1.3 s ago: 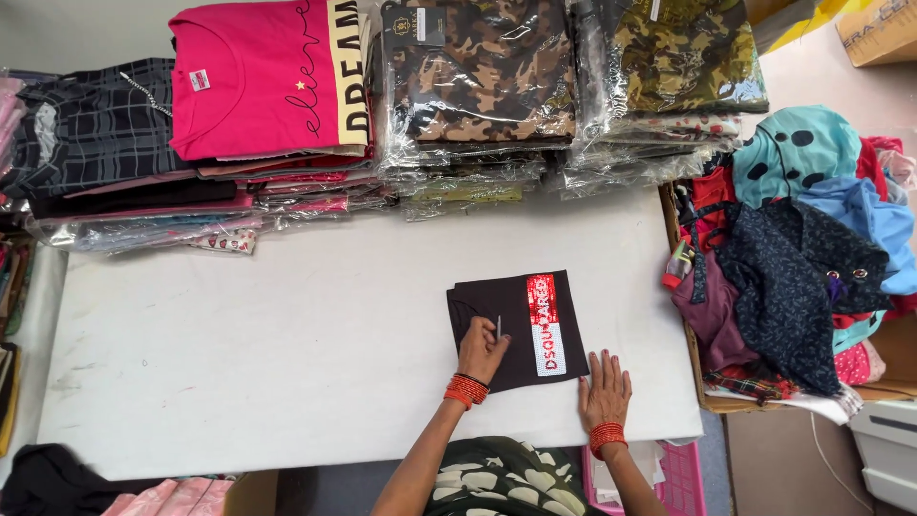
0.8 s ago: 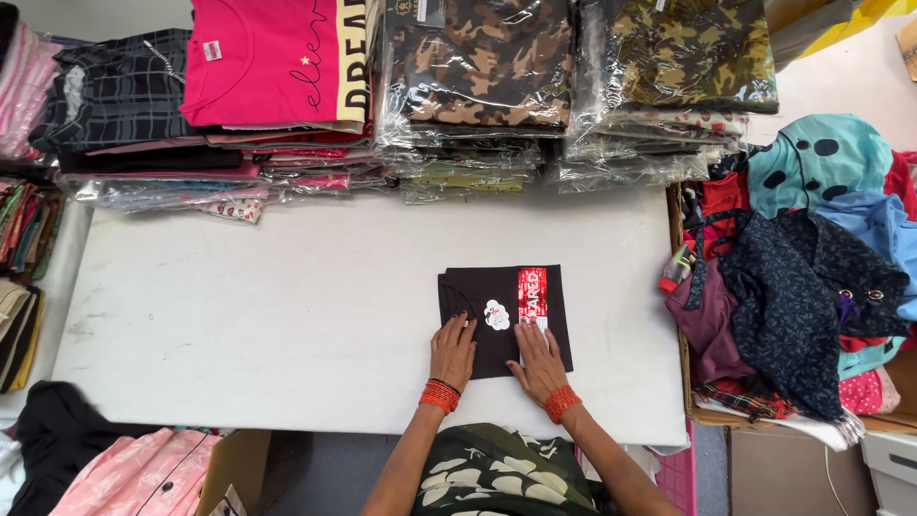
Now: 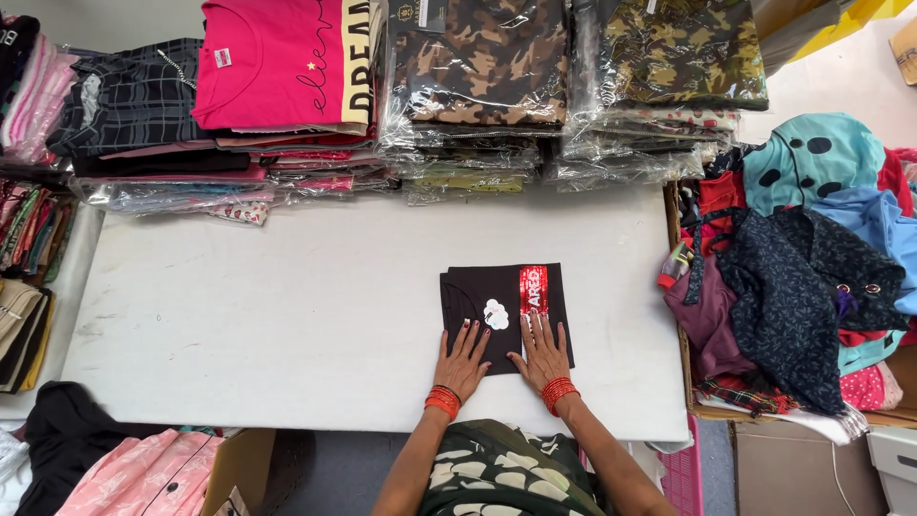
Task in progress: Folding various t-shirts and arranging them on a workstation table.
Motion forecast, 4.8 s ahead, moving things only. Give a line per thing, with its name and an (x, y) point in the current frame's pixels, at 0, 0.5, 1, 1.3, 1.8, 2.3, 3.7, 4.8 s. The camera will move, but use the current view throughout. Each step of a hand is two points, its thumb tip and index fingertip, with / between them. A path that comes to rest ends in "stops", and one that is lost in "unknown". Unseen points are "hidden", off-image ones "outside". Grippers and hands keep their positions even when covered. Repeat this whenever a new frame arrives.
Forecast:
white cloud-shaped tag: (496, 314) (496, 314) (496, 314) (491, 320) (496, 332) (484, 330) (481, 340) (486, 330)
left hand: (488, 364)/(485, 331) (475, 373)/(472, 341) (463, 355)/(457, 331) (482, 331)/(481, 317) (473, 329)/(473, 326) (473, 319)/(475, 329) (445, 327)/(449, 326) (445, 334)/(439, 319)
right hand: (506, 356)/(521, 318) (533, 364)/(545, 329) (544, 334)/(551, 310) (497, 326)/(487, 308) (497, 327)/(493, 316) (489, 324)/(483, 315) (488, 342)/(486, 331) (499, 331)/(499, 314)

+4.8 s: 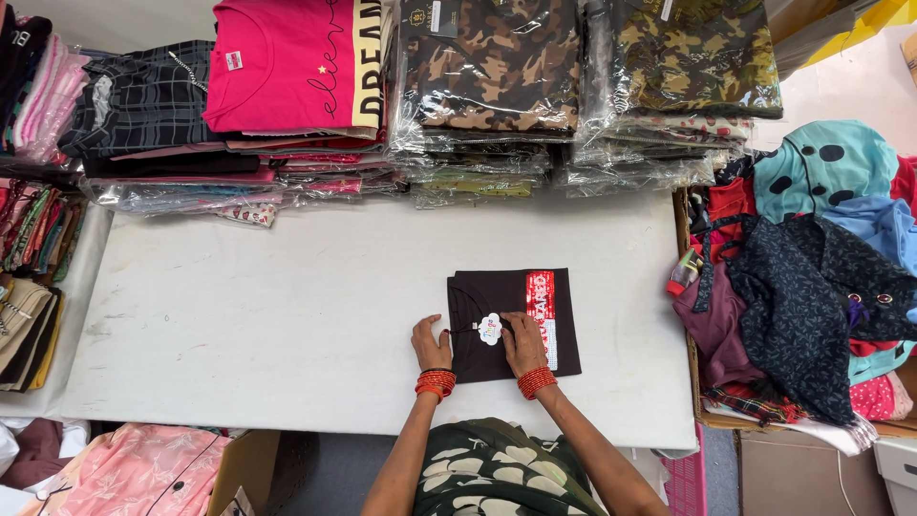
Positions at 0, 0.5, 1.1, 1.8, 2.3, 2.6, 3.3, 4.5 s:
black DSQUARED t-shirt: (513, 324) (513, 324) (513, 324) (504, 321) (514, 328) (507, 329) (292, 166) (292, 63)
white cloud-shaped tag: (490, 328) (485, 325) (485, 325) (478, 327) (481, 327) (475, 324) (277, 176) (287, 71)
left hand: (449, 332)/(443, 318) (506, 370)/(508, 335) (508, 396)/(520, 383) (549, 395)/(566, 404) (507, 328)/(502, 317) (469, 314)/(461, 301) (229, 129)/(235, 123) (264, 122)/(240, 93)
right hand: (503, 329)/(504, 313) (532, 334)/(545, 302) (556, 330)/(580, 312) (539, 320)/(553, 315) (550, 327)/(558, 311) (550, 323)/(558, 299) (358, 160)/(372, 127) (380, 133)/(374, 98)

